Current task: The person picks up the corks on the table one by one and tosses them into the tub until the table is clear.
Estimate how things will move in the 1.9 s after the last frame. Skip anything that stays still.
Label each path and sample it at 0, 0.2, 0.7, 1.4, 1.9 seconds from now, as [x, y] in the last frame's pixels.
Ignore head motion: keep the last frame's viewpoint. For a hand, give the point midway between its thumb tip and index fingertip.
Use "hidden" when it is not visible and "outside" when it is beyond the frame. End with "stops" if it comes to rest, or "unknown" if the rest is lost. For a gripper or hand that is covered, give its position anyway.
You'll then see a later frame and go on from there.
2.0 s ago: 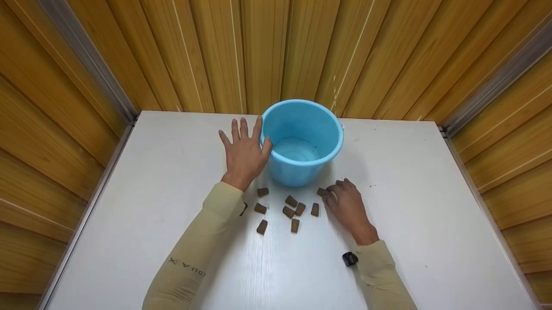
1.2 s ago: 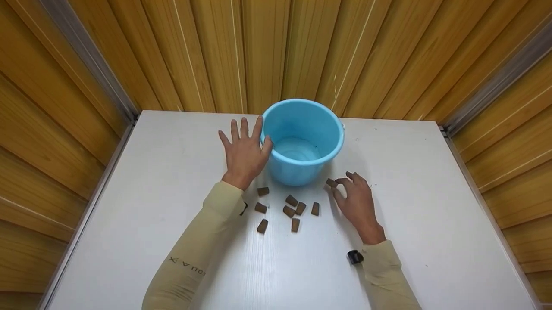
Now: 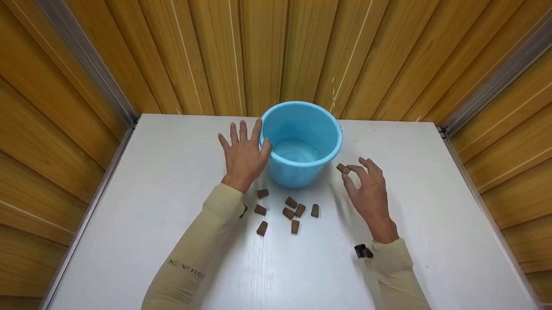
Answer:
brown cork: [342, 169] [343, 168] [345, 162] [345, 155] [343, 150]
right hand: [351, 175] [351, 174] [353, 167] [352, 160] [350, 154]

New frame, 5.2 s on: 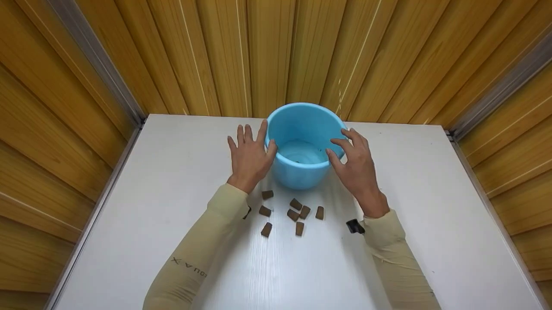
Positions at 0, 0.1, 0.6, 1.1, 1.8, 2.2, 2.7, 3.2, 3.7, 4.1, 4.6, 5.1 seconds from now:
right hand: [334, 149] [335, 149] [336, 151] [340, 156] [343, 164] [345, 168] [343, 177] [341, 188] [337, 195] [332, 201] [327, 207] [325, 212]

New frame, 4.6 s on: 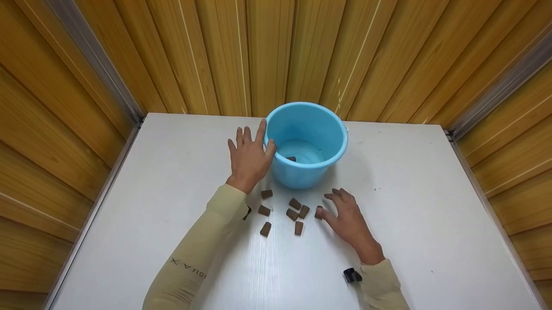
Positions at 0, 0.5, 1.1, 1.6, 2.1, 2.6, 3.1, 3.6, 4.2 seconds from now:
brown cork: [318, 213] [318, 213] [319, 211] [318, 211] [319, 211] [321, 208] [322, 203] [325, 197] [329, 191]
right hand: [326, 206] [325, 211] [323, 214] [323, 216] [323, 217] [324, 213] [326, 207] [329, 201] [333, 194]

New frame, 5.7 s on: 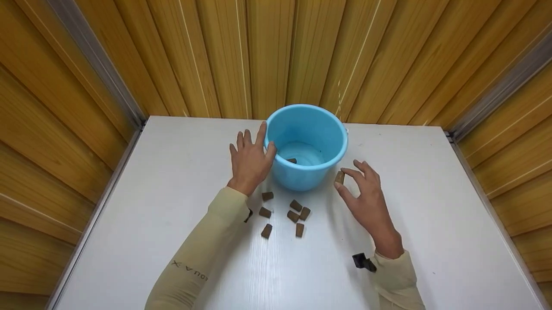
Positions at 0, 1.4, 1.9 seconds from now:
brown cork: [340, 177] [334, 160] [333, 155]
right hand: [344, 181] [338, 163] [337, 157]

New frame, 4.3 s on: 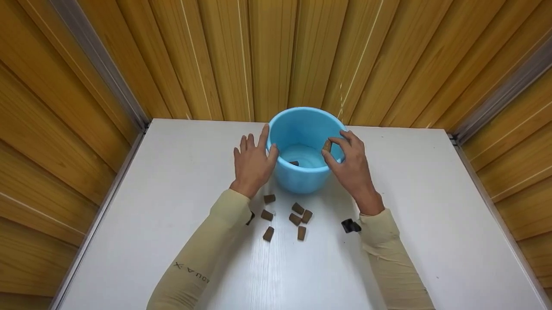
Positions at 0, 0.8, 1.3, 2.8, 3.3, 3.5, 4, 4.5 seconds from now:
right hand: [332, 149] [331, 150] [332, 150] [346, 170] [342, 177] [339, 181] [335, 189] [328, 196]

